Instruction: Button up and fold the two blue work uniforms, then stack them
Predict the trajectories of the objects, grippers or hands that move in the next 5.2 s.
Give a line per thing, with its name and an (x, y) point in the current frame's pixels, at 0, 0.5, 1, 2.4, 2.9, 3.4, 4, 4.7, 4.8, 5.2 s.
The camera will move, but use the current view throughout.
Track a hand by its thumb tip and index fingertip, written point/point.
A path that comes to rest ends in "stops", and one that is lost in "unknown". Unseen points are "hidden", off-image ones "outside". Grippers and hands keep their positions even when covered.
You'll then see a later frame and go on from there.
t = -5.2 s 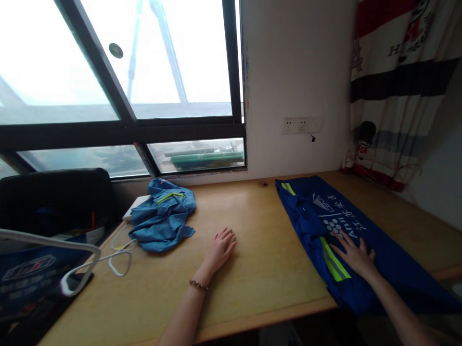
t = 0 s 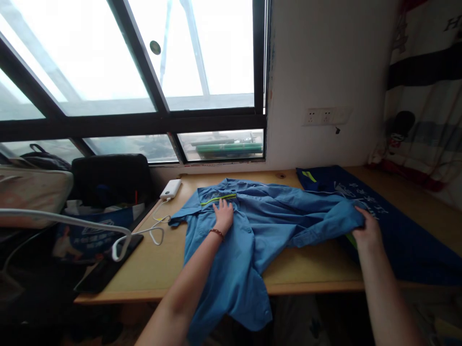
light blue work shirt with reflective stripe: (242, 235) (243, 231) (241, 238) (251, 245) (251, 243) (248, 242) stops
left hand: (235, 209)/(234, 204) (277, 256)/(279, 249) (255, 303)/(265, 300) unknown

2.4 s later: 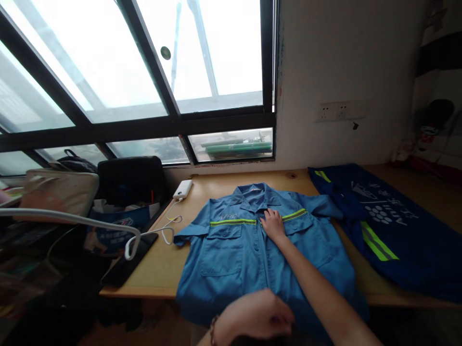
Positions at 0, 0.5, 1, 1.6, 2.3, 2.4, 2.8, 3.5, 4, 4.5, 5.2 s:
right hand: (262, 220)/(264, 213) (262, 225)/(264, 222) (259, 230)/(262, 224) (264, 214)/(260, 213) (259, 217)/(256, 219) (258, 219)/(257, 220) (257, 222)/(259, 220) (255, 223)/(254, 216) (255, 225)/(255, 215) (261, 236)/(263, 236) (266, 225)/(262, 223)

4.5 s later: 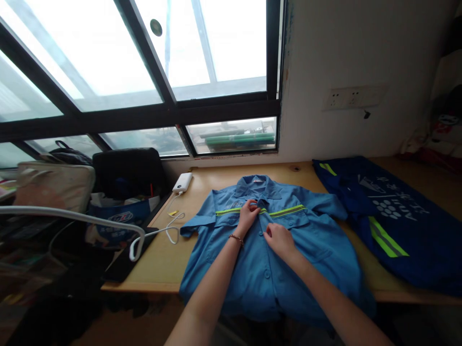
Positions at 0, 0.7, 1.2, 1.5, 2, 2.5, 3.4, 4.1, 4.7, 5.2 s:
light blue work shirt with reflective stripe: (263, 242) (264, 238) (264, 236) (264, 236) (265, 237) (265, 236) (264, 236) (264, 236) (263, 233) (264, 231)
left hand: (261, 209)/(258, 204) (261, 205)/(260, 194) (263, 223)/(260, 222) (262, 220)/(259, 221) (261, 220)/(258, 218) (264, 220)/(263, 220) (261, 218)/(254, 216) (264, 225)/(257, 217) (262, 211)/(260, 205) (264, 208)/(263, 197)
right hand: (266, 231)/(267, 232) (270, 220)/(266, 218) (275, 218)/(269, 215) (268, 221)/(263, 220) (270, 217)/(265, 218) (265, 220)/(266, 222) (263, 225)/(261, 216) (264, 221)/(264, 218) (265, 238)/(268, 236) (270, 227)/(266, 226)

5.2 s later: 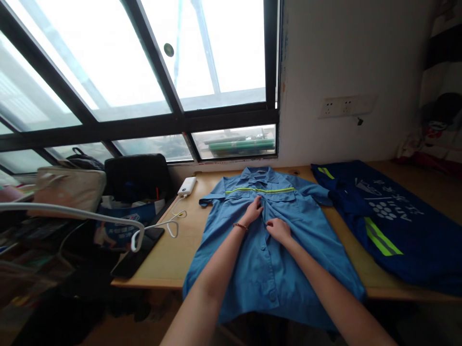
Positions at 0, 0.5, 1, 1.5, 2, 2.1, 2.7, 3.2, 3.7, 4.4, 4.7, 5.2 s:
left hand: (264, 208)/(263, 198) (264, 227)/(263, 224) (265, 221)/(263, 223) (264, 220)/(261, 221) (266, 218)/(262, 222) (267, 219)/(262, 222) (264, 219)/(258, 217) (263, 223)/(257, 217) (264, 226)/(259, 217) (264, 220)/(258, 215) (265, 221)/(258, 216) (265, 218)/(260, 213)
right hand: (269, 226)/(266, 226) (277, 220)/(273, 216) (271, 223)/(267, 222) (271, 218)/(266, 221) (266, 224)/(270, 225) (266, 225)/(269, 225) (265, 226)/(266, 221) (265, 226)/(264, 218) (264, 226)/(263, 223) (266, 223)/(263, 215) (265, 223)/(263, 218) (269, 226)/(267, 226)

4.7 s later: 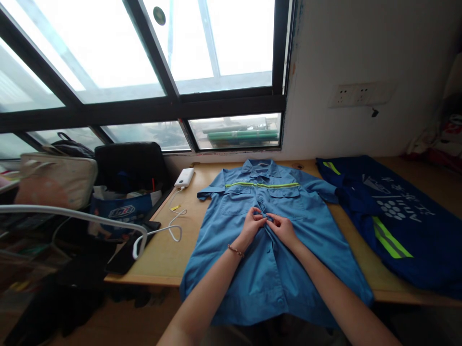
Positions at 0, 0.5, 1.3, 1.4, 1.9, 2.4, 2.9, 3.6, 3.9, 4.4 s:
left hand: (269, 219)/(261, 214) (269, 216)/(264, 211) (274, 227)/(267, 204) (275, 241)/(269, 208) (270, 273)/(273, 230) (236, 306)/(249, 298) (238, 298)/(250, 289) (280, 255)/(278, 249) (279, 241)/(277, 239) (279, 234)/(276, 234)
right hand: (268, 222)/(266, 215) (273, 226)/(271, 225) (288, 263)/(282, 241) (295, 286)/(285, 248) (318, 300)/(309, 285) (355, 298)/(327, 281) (370, 282)/(352, 266) (297, 253)/(296, 247) (290, 242)/(290, 240) (286, 226)/(285, 225)

